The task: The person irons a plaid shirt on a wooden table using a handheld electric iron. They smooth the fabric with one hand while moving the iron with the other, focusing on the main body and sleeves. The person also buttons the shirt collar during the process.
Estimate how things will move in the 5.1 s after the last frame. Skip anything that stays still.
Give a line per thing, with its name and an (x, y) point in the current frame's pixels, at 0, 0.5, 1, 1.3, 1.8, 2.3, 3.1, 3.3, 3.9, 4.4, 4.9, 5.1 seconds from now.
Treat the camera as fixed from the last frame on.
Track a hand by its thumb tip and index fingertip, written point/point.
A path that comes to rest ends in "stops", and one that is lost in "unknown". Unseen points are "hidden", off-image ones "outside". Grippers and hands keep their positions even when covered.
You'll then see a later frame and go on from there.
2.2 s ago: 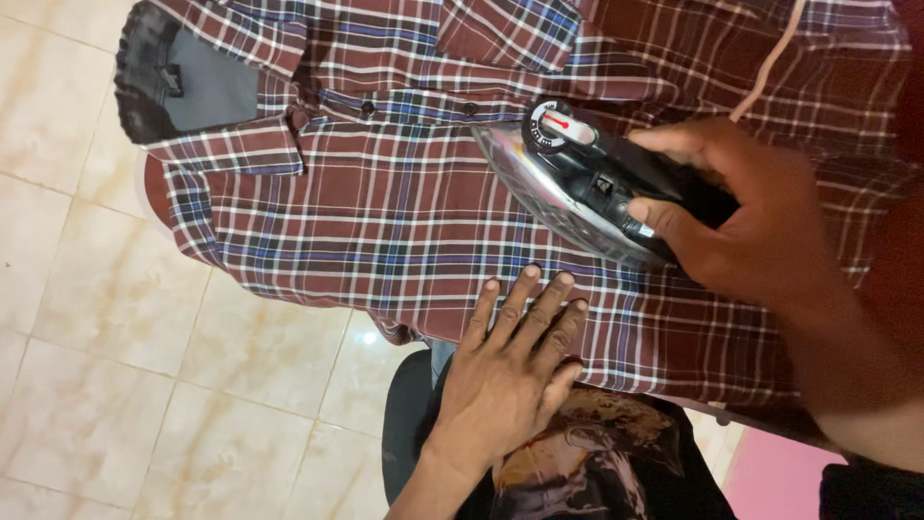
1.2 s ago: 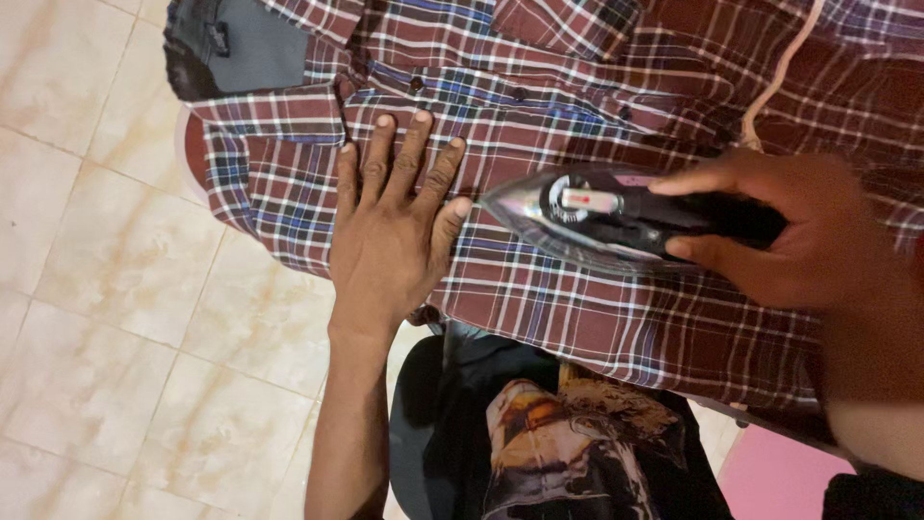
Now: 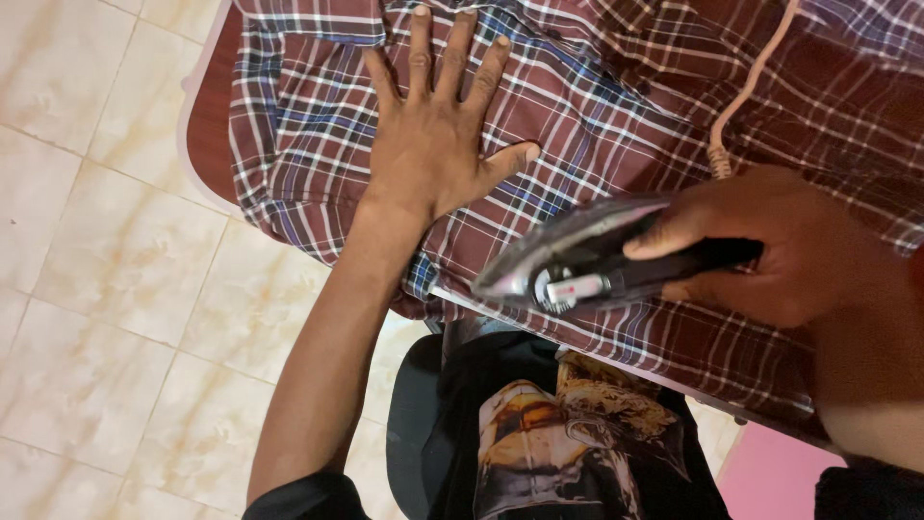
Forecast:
black electric iron: (614, 256) (650, 258) (746, 257) (773, 213) (612, 230) (613, 253) (617, 203) (619, 170) (638, 150) (582, 146) (580, 154) (579, 178)
maroon plaid shirt: (577, 127) (585, 125) (585, 125) (623, 121) (646, 146) stops
left hand: (538, 149)/(501, 42) (541, 145)/(506, 42) (596, 263)/(577, 187) (666, 297)/(649, 207) (528, 306)/(504, 301) (529, 309)/(441, 203) (535, 298)/(466, 214) (536, 299)/(465, 217) (537, 302)/(468, 219) (540, 301)/(472, 220) (545, 303)/(478, 222) (523, 297)/(455, 228)
right hand: (668, 287)/(638, 249) (710, 287)/(676, 248) (793, 279)/(780, 239) (814, 248)/(806, 213) (675, 253)/(662, 212) (666, 278)/(647, 244) (655, 215)/(655, 166) (659, 186)/(675, 129) (671, 159)/(698, 108) (619, 160)/(632, 92) (613, 168)/(618, 113) (626, 194)/(626, 134)

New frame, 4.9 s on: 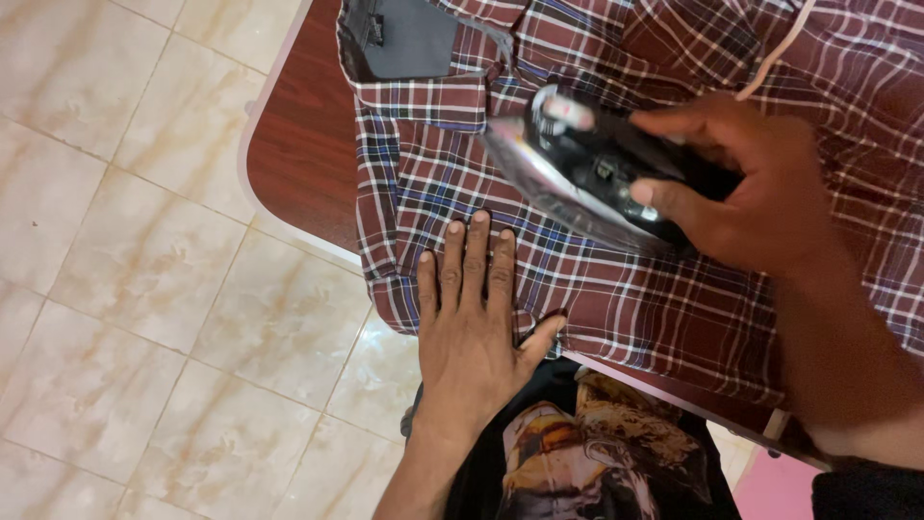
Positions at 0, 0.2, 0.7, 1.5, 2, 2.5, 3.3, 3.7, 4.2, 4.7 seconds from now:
black electric iron: (603, 170) (602, 194) (595, 228) (563, 218) (522, 248) (532, 183) (597, 193) (542, 140) (548, 142) (635, 164)
left hand: (566, 315)/(501, 234) (544, 308)/(479, 239) (501, 301)/(412, 239) (514, 309)/(404, 264) (516, 317)/(413, 289) (520, 314)/(419, 292) (497, 287)/(454, 251) (437, 147)/(393, 67) (437, 151)/(389, 74) (465, 147)/(387, 73)
right hand: (636, 185)/(642, 132) (649, 210)/(650, 153) (646, 234)/(626, 201) (618, 224)/(608, 176) (577, 252)/(557, 213) (580, 182)/(579, 134) (652, 190)/(658, 145) (594, 128)/(602, 87) (588, 133)/(597, 92) (664, 164)/(672, 123)

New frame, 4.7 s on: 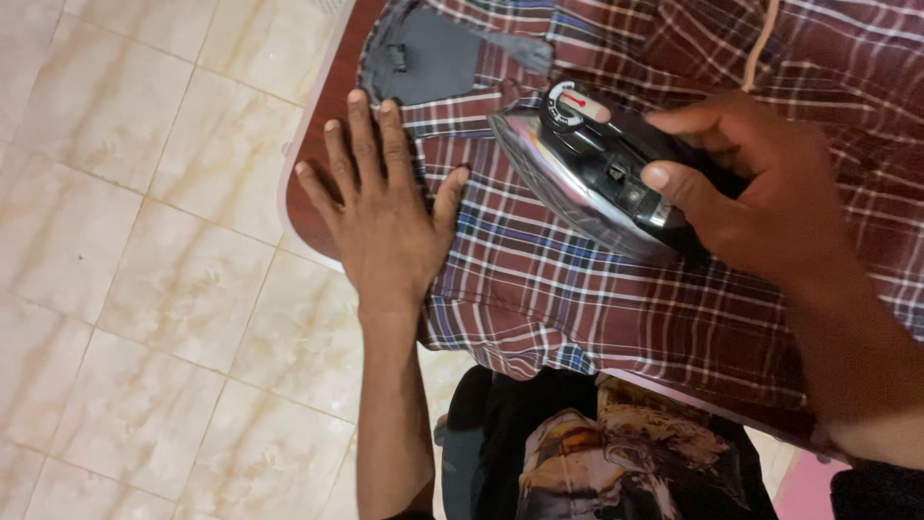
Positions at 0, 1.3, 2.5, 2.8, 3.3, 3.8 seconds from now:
black electric iron: (614, 173) outside outside outside outside outside
maroon plaid shirt: (667, 176) (589, 173) (578, 175) (578, 175) (571, 182) (589, 194)
left hand: (460, 165)/(383, 102) (565, 396)/(568, 370) (616, 313)/(611, 270) (634, 282)/(628, 216) (647, 306)/(633, 260) (640, 298)/(613, 268)
right hand: (650, 171)/(656, 131) outside outside outside (795, 173)/(812, 155) (842, 169)/(845, 172)

